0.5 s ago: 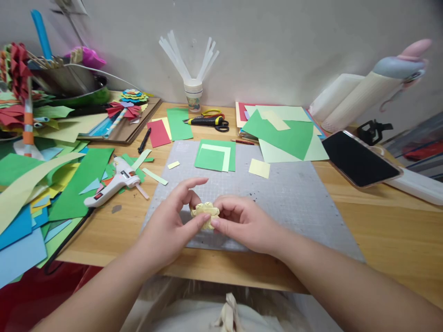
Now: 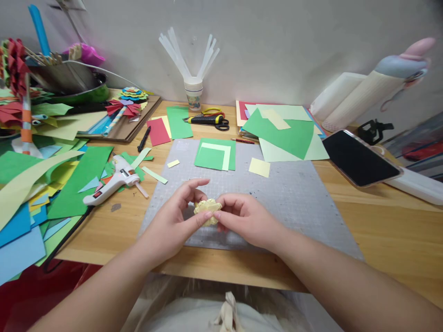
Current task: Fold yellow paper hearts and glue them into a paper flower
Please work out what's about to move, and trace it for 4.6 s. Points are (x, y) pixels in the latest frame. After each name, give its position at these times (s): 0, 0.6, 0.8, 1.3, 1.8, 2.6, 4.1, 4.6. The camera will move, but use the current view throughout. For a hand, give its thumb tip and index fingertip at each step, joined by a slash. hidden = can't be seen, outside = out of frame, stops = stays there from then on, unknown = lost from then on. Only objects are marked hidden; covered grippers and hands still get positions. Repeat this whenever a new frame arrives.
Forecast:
yellow paper flower: (208, 211) (218, 199) (222, 195) (224, 191) stops
left hand: (212, 209)/(209, 181) (173, 176)/(184, 177) (189, 175)/(199, 176) (210, 179)/(227, 184) (203, 178)/(229, 185) (199, 175)/(227, 185) (213, 183)/(227, 179) (206, 214)/(211, 160)
right hand: (212, 215)/(214, 220) (222, 201)/(224, 206) (228, 196)/(231, 200) (234, 184)/(229, 184) (239, 187)/(235, 189) (240, 186)/(239, 192) (230, 180)/(234, 185) (223, 195)/(227, 197)

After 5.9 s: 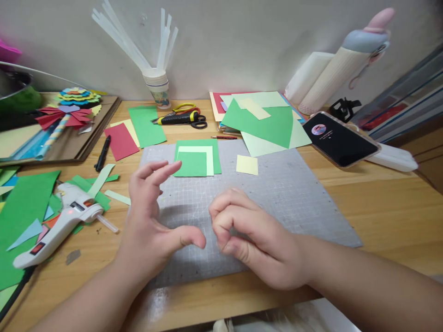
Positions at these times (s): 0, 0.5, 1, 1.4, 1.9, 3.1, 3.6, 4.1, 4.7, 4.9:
yellow paper flower: hidden hidden (222, 213) (223, 220) (214, 212) (219, 198) (220, 194) (217, 219) (211, 209) (213, 212)
left hand: (209, 226)/(181, 164) (198, 221)/(213, 222) (170, 196)/(177, 215) (177, 193)/(180, 205) (170, 182)/(173, 196) (193, 198)/(205, 204) (135, 276)/(143, 257) (180, 249)/(180, 233) (212, 201)/(201, 211) (212, 206)/(204, 216)
right hand: (221, 242)/(226, 254) (212, 225)/(206, 232) (222, 206)/(224, 199) (226, 221)/(228, 220) (232, 208)/(222, 227) (215, 198)/(218, 202) (217, 193)/(219, 196) (211, 220)/(212, 221) (208, 211)/(206, 214) (205, 217)/(211, 219)

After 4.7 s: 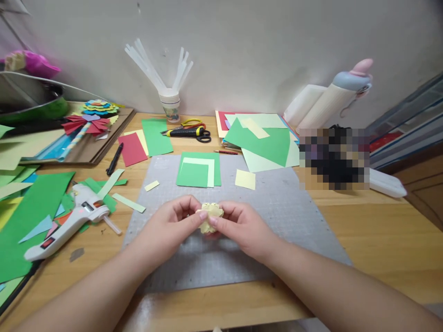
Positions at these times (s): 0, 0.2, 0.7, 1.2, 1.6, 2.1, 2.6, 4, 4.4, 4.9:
yellow paper flower: (210, 218) (211, 221) (217, 220) (208, 210) (214, 229) (212, 206) (219, 196) (211, 210) (210, 213) (210, 214)
left hand: (211, 210)/(201, 219) (211, 215)/(203, 224) (214, 217)/(209, 224) (211, 213)/(206, 214) (200, 217)/(216, 216) (210, 207)/(203, 214) (216, 216)/(208, 226) (211, 210)/(205, 220) (209, 212)/(205, 221) (211, 216)/(203, 227)
right hand: (207, 219)/(205, 223) (204, 225)/(209, 227) (211, 221)/(214, 225) (206, 219)/(211, 222) (216, 209)/(215, 223) (214, 204)/(217, 213) (221, 197)/(225, 206) (214, 211)/(216, 223) (214, 213)/(216, 224) (213, 214)/(221, 227)

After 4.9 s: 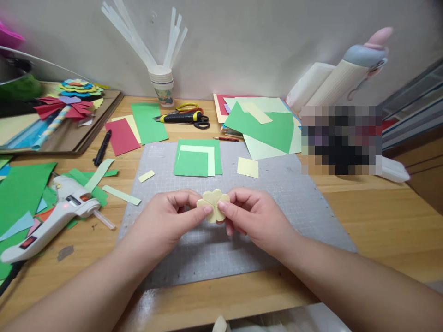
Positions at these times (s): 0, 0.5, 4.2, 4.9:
yellow paper flower: (213, 205) (212, 203) (218, 188) (214, 193)
white hot glue gun: (58, 215) (58, 215) hidden (146, 213)
right hand: (216, 204)/(226, 218) (210, 209)/(218, 213) (218, 202)/(216, 180) (217, 197)/(212, 182)

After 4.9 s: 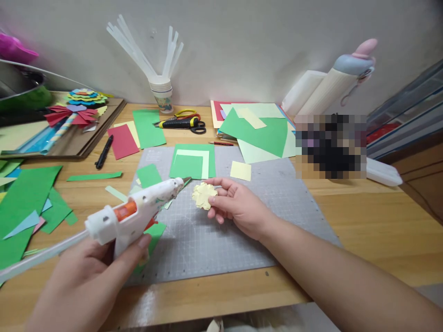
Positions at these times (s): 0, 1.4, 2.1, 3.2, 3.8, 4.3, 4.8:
white hot glue gun: (137, 212) (160, 237) (160, 240) (158, 238) (163, 245) (163, 251) (146, 257)
left hand: (149, 236)/(140, 240) (166, 259)/(159, 241) (169, 257)/(169, 239) (162, 257)/(163, 239) (165, 265)/(166, 245) (162, 265)/(164, 249) (154, 267)/(155, 249)
right hand: (206, 199)/(203, 185) (206, 198)/(203, 191) (205, 201)/(202, 195) (204, 202)/(201, 193) (209, 197)/(204, 195) (203, 203)/(202, 195) (206, 206)/(207, 196)

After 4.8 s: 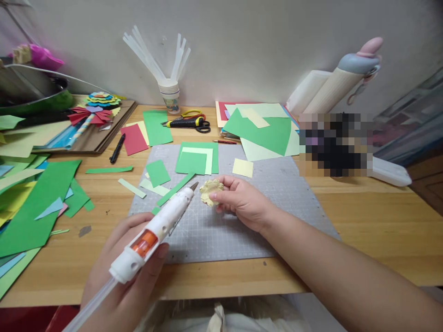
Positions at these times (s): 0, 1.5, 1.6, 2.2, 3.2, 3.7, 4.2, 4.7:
yellow paper flower: (211, 192) (217, 181) stops
white hot glue gun: (154, 235) hidden (51, 191) stops
long green paper rectangle: (150, 231) (150, 231) (150, 231) (150, 231) (150, 231) (155, 210) (149, 194) hidden
small green paper rectangle: (158, 172) (158, 172) (158, 172) (158, 171) (140, 160) (140, 160) (140, 160) (144, 162)
green paper strip: (176, 189) (176, 189) (176, 189) (176, 189) (176, 189) (176, 189) (169, 181) hidden
left hand: (160, 246)/(162, 231) (105, 188)/(113, 174) (131, 188)/(134, 184) (170, 181)/(166, 162) (144, 192)/(136, 172) (162, 211)/(160, 202) (157, 185)/(151, 189) (152, 167)/(153, 164)
right hand: (207, 196)/(209, 188) (214, 186)/(216, 173) stops

